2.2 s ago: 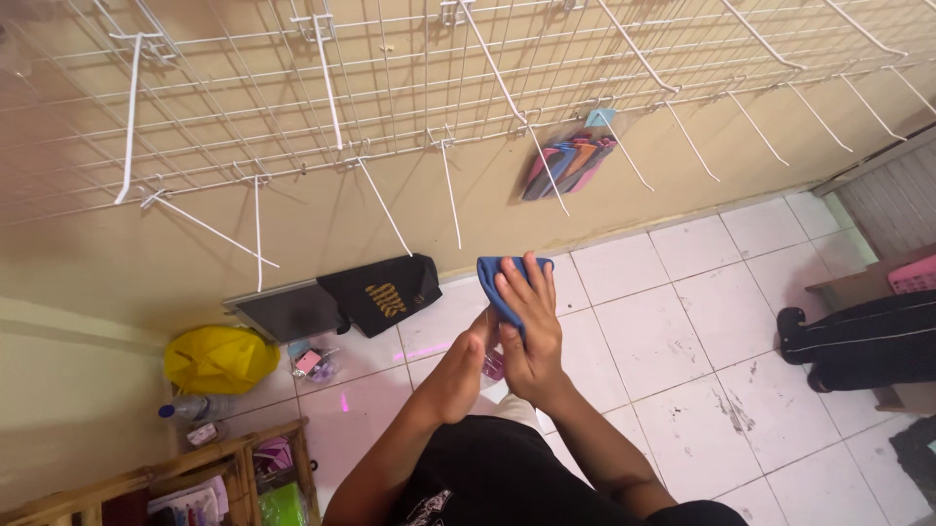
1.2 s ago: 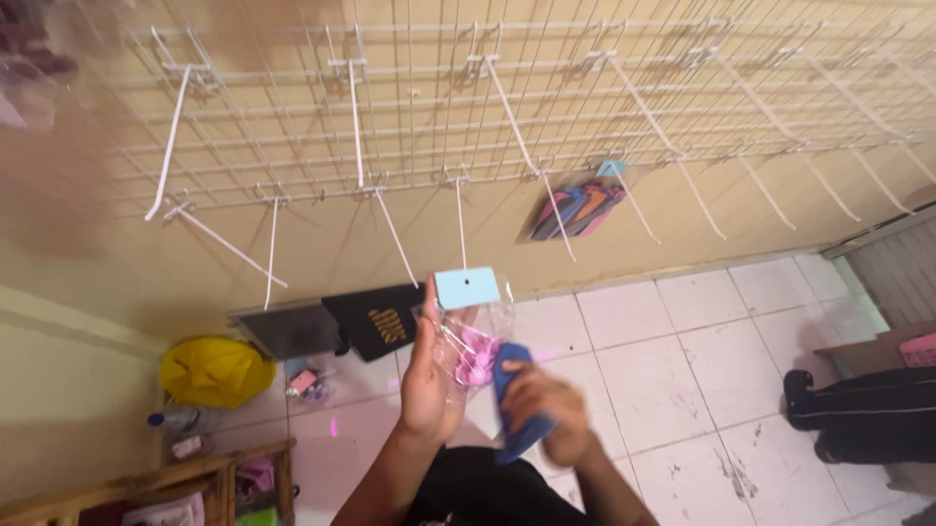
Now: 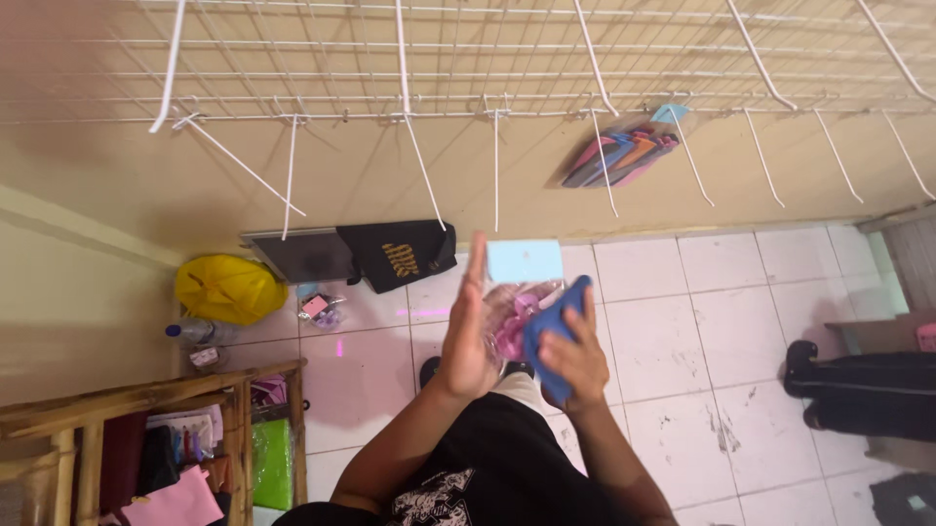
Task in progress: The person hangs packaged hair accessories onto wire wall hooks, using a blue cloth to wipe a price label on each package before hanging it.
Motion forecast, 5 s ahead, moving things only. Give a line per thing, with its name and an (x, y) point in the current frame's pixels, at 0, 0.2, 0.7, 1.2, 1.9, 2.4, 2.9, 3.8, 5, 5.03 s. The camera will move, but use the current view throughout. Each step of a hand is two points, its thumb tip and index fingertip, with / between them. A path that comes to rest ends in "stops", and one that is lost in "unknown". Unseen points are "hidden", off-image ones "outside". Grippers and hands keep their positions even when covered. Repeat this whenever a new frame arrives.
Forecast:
folded blue cloth: (554, 336) (561, 354) (516, 362) (530, 360) (522, 368) (595, 287) (576, 328) (525, 277) (547, 332) (567, 322)
pink hair clip packet with blue label: (519, 302) (506, 282) (522, 281) (518, 299) (469, 322) (504, 288) (525, 319) (494, 328) (509, 335) (513, 335)
left hand: (476, 286)/(493, 236) (445, 268)/(459, 217) (477, 261)/(521, 236) (469, 298)/(472, 255) (417, 315)/(479, 284) (483, 303)/(506, 262) (508, 334)/(523, 269) (458, 330)/(491, 272) (466, 297)/(517, 267) (469, 298)/(518, 268)
right hand: (548, 349)/(545, 338) (567, 364)/(563, 358) (521, 388)/(509, 379) (564, 348)/(531, 329) (517, 359)/(527, 348) (600, 310)/(609, 263) (571, 356)/(599, 277) (507, 311)/(511, 249) (558, 343)/(533, 308) (564, 334)/(541, 296)

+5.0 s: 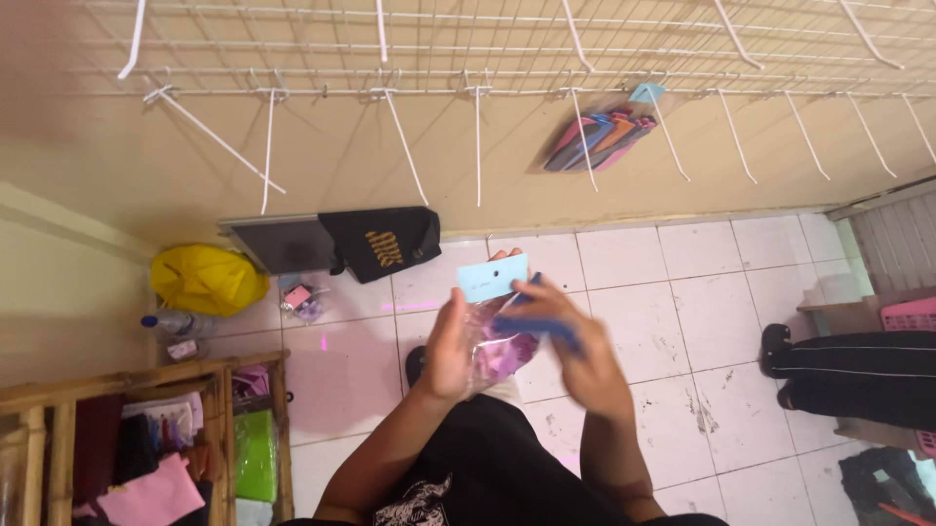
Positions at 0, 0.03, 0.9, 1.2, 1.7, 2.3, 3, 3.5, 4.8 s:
folded blue cloth: (535, 321) (554, 311) (490, 308) (487, 311) (477, 344) (511, 327) (545, 360) (494, 369) (560, 333)
pink hair clip packet with blue label: (497, 324) (500, 325) (472, 355) (474, 356) (468, 277) (513, 275) (496, 315) (454, 290) (470, 323)
left hand: (454, 286)/(505, 257) (457, 287)/(506, 258) (413, 332)/(506, 261) (421, 325)/(513, 262) (407, 252)/(473, 213) (452, 255)/(511, 208) (450, 250)/(508, 224) (389, 234)/(449, 200) (326, 325)/(443, 263)
right hand: (546, 332)/(521, 297) (552, 323)/(529, 286) (497, 339)/(465, 293) (499, 326)/(472, 283) (467, 367)/(457, 334) (504, 344)/(503, 307) (522, 382)/(518, 369) (486, 395)/(476, 374) (594, 300)/(538, 284)

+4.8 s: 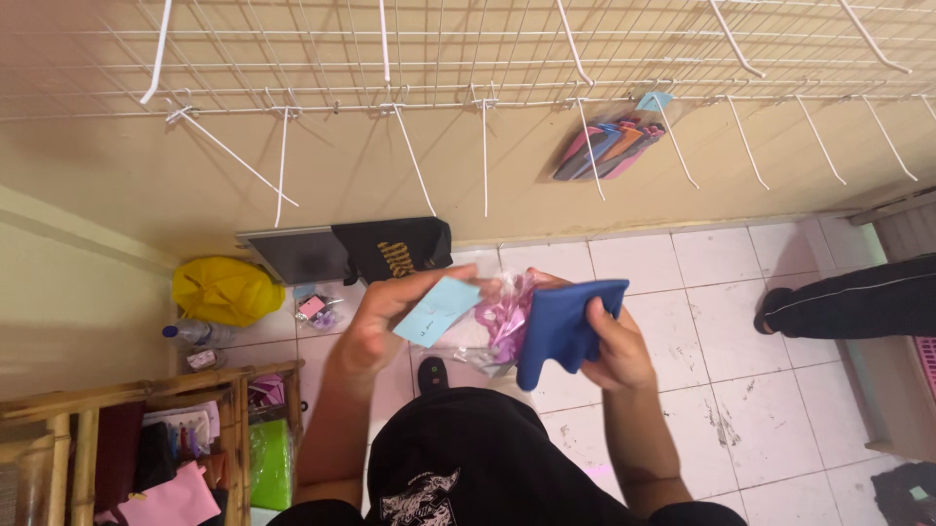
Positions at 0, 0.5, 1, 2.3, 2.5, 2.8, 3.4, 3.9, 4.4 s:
folded blue cloth: (567, 326) (556, 343) (560, 331) (479, 314) (481, 355) (528, 361) (549, 350) (572, 343) (564, 333)
pink hair clip packet with blue label: (478, 316) (466, 329) (475, 287) (470, 260) (446, 273) (455, 306) (509, 301) (515, 296) (500, 297)
left hand: (338, 314)/(450, 256) (446, 279)/(456, 281) (443, 275)/(465, 238) (416, 263)/(465, 227) (376, 263)/(429, 217) (389, 274)/(452, 258) (452, 280)/(477, 253) (480, 296)/(492, 278) (442, 293)/(463, 267)
right hand: (601, 293)/(546, 278) (581, 320)/(527, 307) (602, 307)/(549, 276) (481, 349)/(452, 305) (497, 390)/(467, 370) (559, 340)/(508, 337) (587, 335)/(545, 293) (611, 323)/(561, 302) (597, 299)/(549, 286)

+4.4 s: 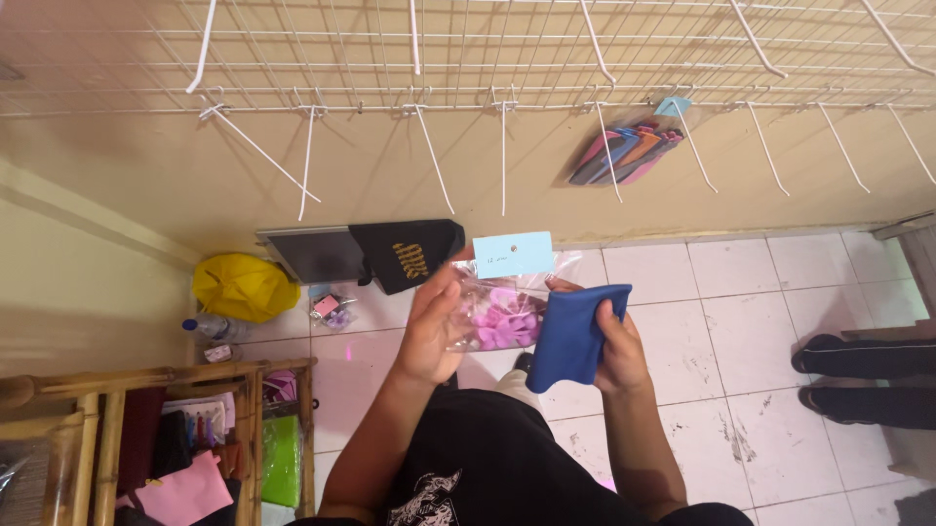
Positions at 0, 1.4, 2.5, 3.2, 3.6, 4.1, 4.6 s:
folded blue cloth: (573, 335) (483, 283) (580, 333) (586, 303) (588, 307) (580, 298) (552, 321)
pink hair clip packet with blue label: (510, 295) (475, 255) (498, 300) (532, 266) (538, 266) (531, 257) (485, 297)
left hand: (453, 287)/(475, 263) (486, 325)/(484, 269) (459, 286)/(491, 271) (472, 279)/(481, 280) (485, 294)/(489, 285) (469, 271)/(474, 267) (466, 273)/(498, 277)
right hand: (608, 302)/(560, 287) (491, 307)/(458, 272) (613, 302)/(571, 293) (630, 280)/(579, 259) (630, 285)/(583, 259) (629, 271)/(582, 248) (582, 288)/(542, 278)

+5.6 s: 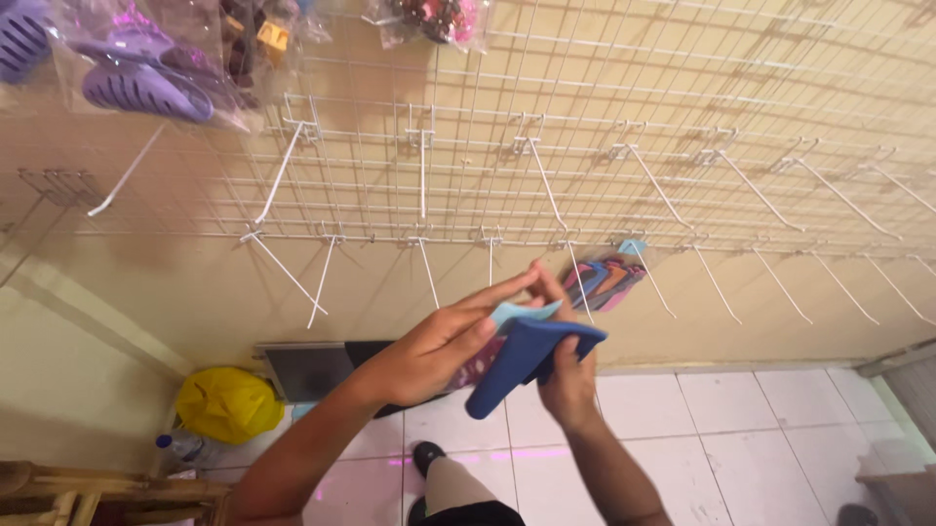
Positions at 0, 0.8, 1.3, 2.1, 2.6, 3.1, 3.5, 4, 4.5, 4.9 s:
folded blue cloth: (526, 358) (481, 226) (471, 85) outside outside (389, 99) (447, 247) (463, 397) (321, 497) outside
pink hair clip packet with blue label: (494, 340) (426, 192) (399, 60) outside outside outside outside outside hidden hidden
left hand: (475, 312)/(518, 303) (417, 154)/(421, 143) outside outside outside (349, 68)/(364, 56) (432, 265)/(449, 254) (438, 379)/(441, 378) outside outside
right hand: (577, 345)/(548, 282) (501, 209)/(463, 162) (500, 55)/outside outside outside (401, 83)/(372, 29) (443, 231)/(444, 182) (482, 405)/(455, 372) (324, 459)/(306, 464) outside

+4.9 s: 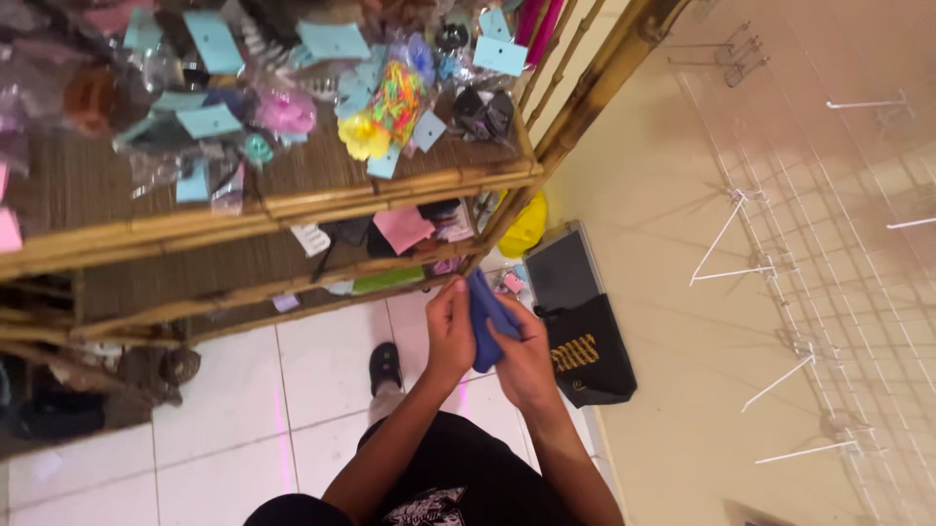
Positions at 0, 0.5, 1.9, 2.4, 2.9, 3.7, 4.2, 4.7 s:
folded blue cloth: (488, 319) (461, 206) (628, 378) (792, 496) outside outside outside outside
packet of multicolored hair ties: (396, 99) (396, 99) (633, 305) (875, 454) outside outside outside outside
left hand: (469, 283)/(478, 303) (430, 162)/(426, 161) (525, 266)/(569, 288) (775, 445)/(781, 428) outside outside outside outside
right hand: (494, 320)/(496, 293) (468, 204)/(457, 194) (660, 392)/(648, 360) (818, 523)/(808, 480) outside outside outside outside

